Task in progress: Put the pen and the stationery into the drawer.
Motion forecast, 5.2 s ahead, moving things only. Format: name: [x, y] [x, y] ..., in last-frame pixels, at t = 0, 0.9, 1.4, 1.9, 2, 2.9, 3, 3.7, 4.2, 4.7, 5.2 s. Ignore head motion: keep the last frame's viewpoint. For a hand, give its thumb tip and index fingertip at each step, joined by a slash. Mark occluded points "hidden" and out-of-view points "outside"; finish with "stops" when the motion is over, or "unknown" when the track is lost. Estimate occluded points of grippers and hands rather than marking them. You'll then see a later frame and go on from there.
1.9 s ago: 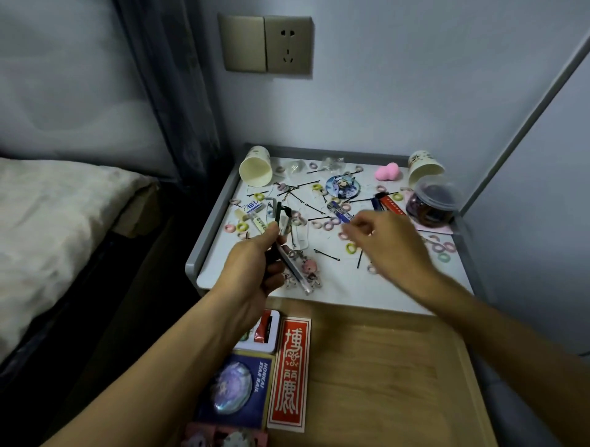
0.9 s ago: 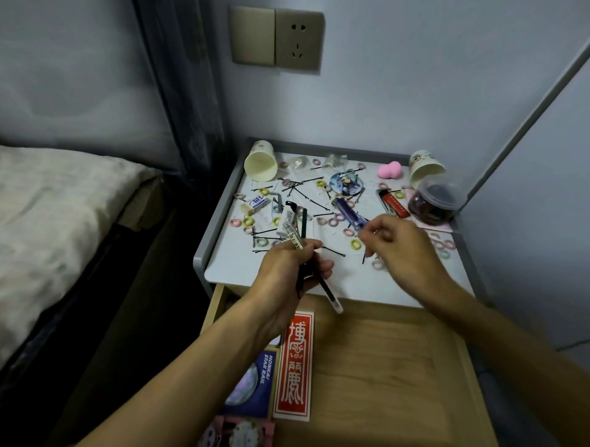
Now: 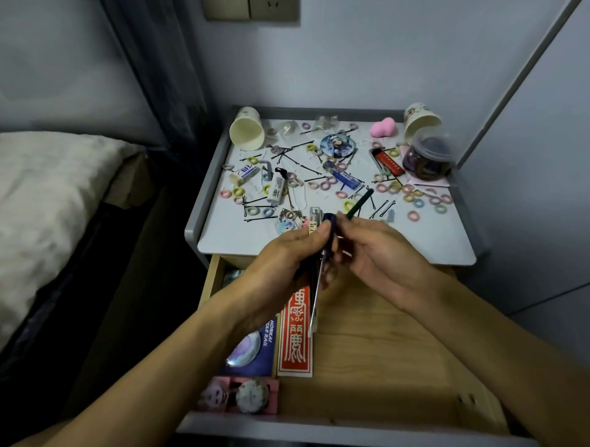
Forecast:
green pencil: [351, 212] [314, 276] [311, 330] [288, 332] [286, 333] hidden hidden hidden hidden hidden [282, 339]
bunch of pens: [313, 258] [251, 230] [232, 265] [229, 263] [228, 262] [274, 267] [272, 261] [288, 271] [295, 317] [292, 311] [290, 317]
blue-handled screwdriver: [324, 253] [258, 223] [225, 238] [219, 234] [217, 233] hidden hidden [224, 233] [224, 254] [227, 256] [264, 257]
left hand: [330, 225]/[342, 249] [283, 217]/[281, 234] [225, 209]/[242, 222] [208, 202]/[235, 220] [206, 202]/[234, 219] [250, 225]/[264, 241] [256, 226]/[268, 243] [230, 213]/[247, 237] [213, 232]/[224, 231] [218, 232]/[231, 230] [248, 235]/[258, 238]
right hand: [336, 217]/[318, 227] [316, 288]/[298, 295] [310, 346]/[307, 344] [282, 328]/[286, 335] [279, 326]/[285, 332] [270, 298]/[278, 298] [279, 290]/[284, 300] [285, 320]/[291, 319] [293, 339]/[294, 336] [284, 313]/[287, 318] [291, 284]/[284, 294]

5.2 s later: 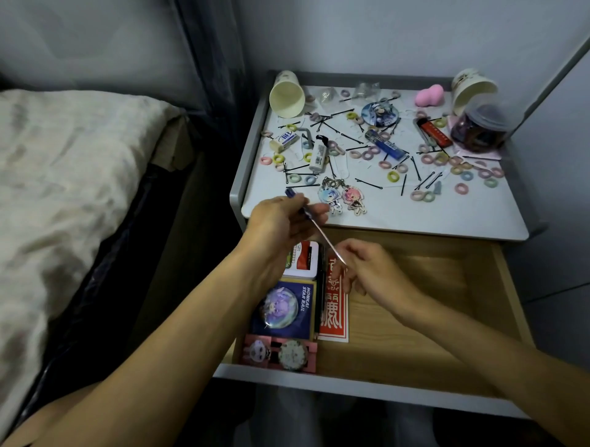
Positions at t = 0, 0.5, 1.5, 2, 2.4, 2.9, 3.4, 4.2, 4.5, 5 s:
blue-handled screwdriver: [312, 221] [344, 266] [330, 274] [330, 266] stops
blue lighter: [387, 147] [387, 147] [387, 147] [387, 147] [387, 147] [387, 107] [415, 120] [414, 211] [402, 218] [394, 232]
red lighter: [434, 133] [434, 133] [434, 133] [434, 133] [434, 133] [434, 133] [416, 167] [379, 235] [369, 222] [350, 232]
white lighter: [318, 154] [318, 154] [318, 154] [318, 154] [318, 154] [335, 138] [336, 129] [358, 210] [345, 210] [339, 239]
left hand: [300, 197]/[310, 201] [347, 243]/[345, 255] [286, 244]/[276, 240] [309, 215]/[303, 217] [326, 155]/[316, 145] [329, 136]/[324, 117] [348, 138]/[347, 129] [391, 207]/[397, 219] [374, 197]/[380, 207] [361, 202]/[372, 212]
right hand: [337, 249]/[329, 259] [341, 275]/[337, 288] [333, 269]/[332, 253] [353, 257]/[346, 256] [387, 154]/[389, 147] [405, 132]/[393, 114] [436, 125]/[429, 122] [394, 211]/[385, 212] [393, 211]/[377, 214] [387, 226]/[373, 223]

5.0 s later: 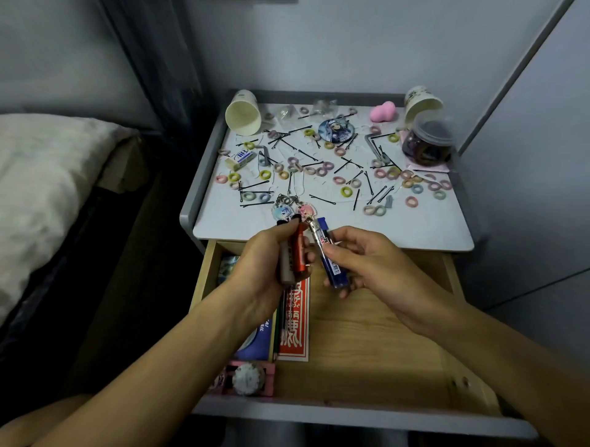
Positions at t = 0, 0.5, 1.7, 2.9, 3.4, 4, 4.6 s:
blue lighter: [329, 253] [316, 261] [301, 283] hidden [301, 285] stops
red lighter: [299, 251] [290, 236] [256, 248] [297, 285] [316, 286] stops
white lighter: [286, 258] [280, 239] [239, 250] [272, 260] [248, 264] [255, 264] [276, 272]
left hand: [303, 222]/[313, 232] [317, 239]/[306, 247] [255, 224]/[258, 234] [296, 263]/[297, 270] [247, 225]/[271, 242] [250, 231]/[264, 239] [272, 241]/[288, 251]
right hand: [325, 246]/[312, 243] [315, 266]/[308, 272] [299, 286]/[304, 290] [298, 282]/[295, 284] [316, 287]/[317, 285] [312, 282]/[316, 283] [282, 265]/[275, 269]

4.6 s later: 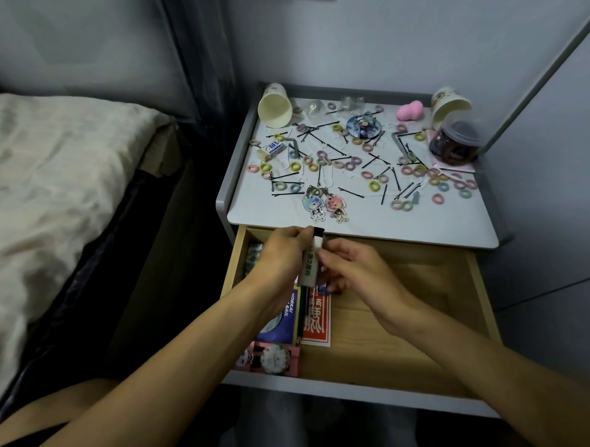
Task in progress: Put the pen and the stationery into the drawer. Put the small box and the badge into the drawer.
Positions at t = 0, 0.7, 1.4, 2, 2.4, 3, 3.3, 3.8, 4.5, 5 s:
white lighter: [312, 258] [348, 277] stops
round clear plastic jar: [456, 139] [456, 139] [456, 139] [468, 128] [470, 119] [457, 134] [447, 151] [335, 250] [261, 303] [261, 305]
round blue anime badge: [363, 126] [363, 126] [363, 126] [363, 126] [372, 126] [381, 105] [358, 121] [289, 219] [244, 220] [248, 227]
left hand: [309, 228]/[324, 238] [280, 260]/[259, 253] [301, 246]/[285, 246] [369, 161]/[364, 157] [374, 128]/[359, 118] [393, 100]/[381, 101] [363, 107]/[374, 111] [292, 207]/[310, 211] [243, 210]/[242, 212] [246, 220]/[244, 213]
right hand: [319, 251]/[311, 255] [350, 273]/[351, 271] [354, 271]/[355, 270] [439, 144]/[475, 114] [438, 136]/[491, 90] [427, 155]/[479, 101] [411, 181]/[459, 120] [344, 252]/[346, 217] [266, 304]/[267, 300] [267, 302]/[267, 294]

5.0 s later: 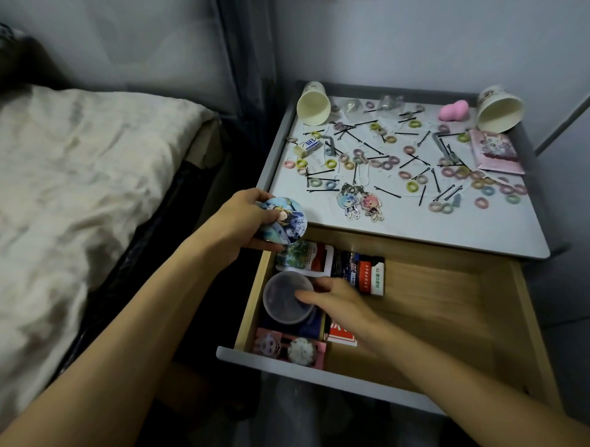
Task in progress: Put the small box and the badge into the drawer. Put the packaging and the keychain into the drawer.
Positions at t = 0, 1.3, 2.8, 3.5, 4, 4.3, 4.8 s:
round blue anime badge: [281, 220] [281, 293] stops
long silver hex key: [440, 145] [440, 145] [440, 145] [440, 145] [434, 134] [431, 126] [427, 114]
left hand: [282, 212]/[280, 205] [265, 199]/[271, 201] [338, 147]/[337, 142] [331, 137]/[328, 135] [340, 131]/[338, 126] [349, 118]/[349, 123] [354, 110]/[354, 116]
right hand: [297, 293]/[297, 286] [279, 312]/[272, 260] [427, 178]/[424, 175] [450, 142]/[443, 145] [445, 142]/[445, 148] [437, 131]/[440, 138] [427, 116]/[430, 119]

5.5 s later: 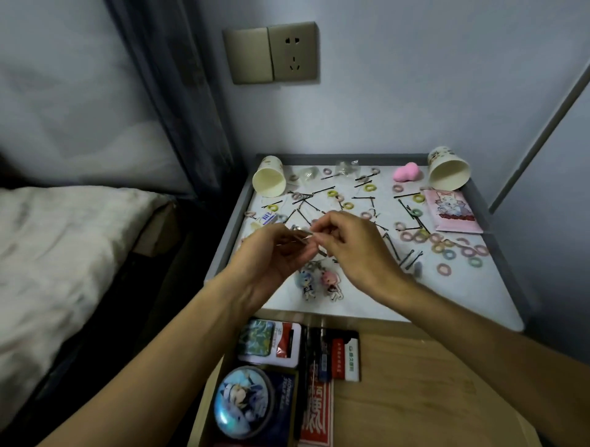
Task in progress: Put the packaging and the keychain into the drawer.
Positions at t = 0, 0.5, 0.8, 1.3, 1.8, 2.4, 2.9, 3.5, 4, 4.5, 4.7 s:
short silver hex key: [297, 237] [236, 261] [241, 260] [206, 252] [204, 246] [327, 286] [348, 298] [344, 317] [338, 319] [323, 365] [325, 382]
long silver hex key: [306, 234] [222, 257] [216, 257] [204, 261] [201, 260] [344, 325] [364, 337] [345, 339] [337, 341] [316, 395] [315, 412]
eraser in blue-white sleeve: [265, 219] [265, 219] [265, 219] [265, 219] [257, 201] [390, 334] [411, 342] [396, 315] [391, 324] [373, 370] [374, 391]
left hand: [292, 236]/[306, 238] [223, 243]/[253, 249] [226, 242]/[253, 249] [200, 246]/[216, 249] [200, 243]/[218, 248] [325, 293]/[339, 297] [344, 302]/[353, 312] [340, 305]/[343, 310] [327, 309]/[327, 315] [313, 351]/[313, 352] [297, 352]/[291, 359]
right hand: [312, 237]/[309, 235] [245, 250]/[239, 247] [241, 250]/[235, 245] [264, 227]/[256, 217] [253, 207]/[254, 196] [355, 296]/[348, 311] [364, 315]/[358, 331] [363, 324]/[362, 333] [358, 333]/[360, 339] [336, 383]/[340, 391] [342, 407]/[344, 415]

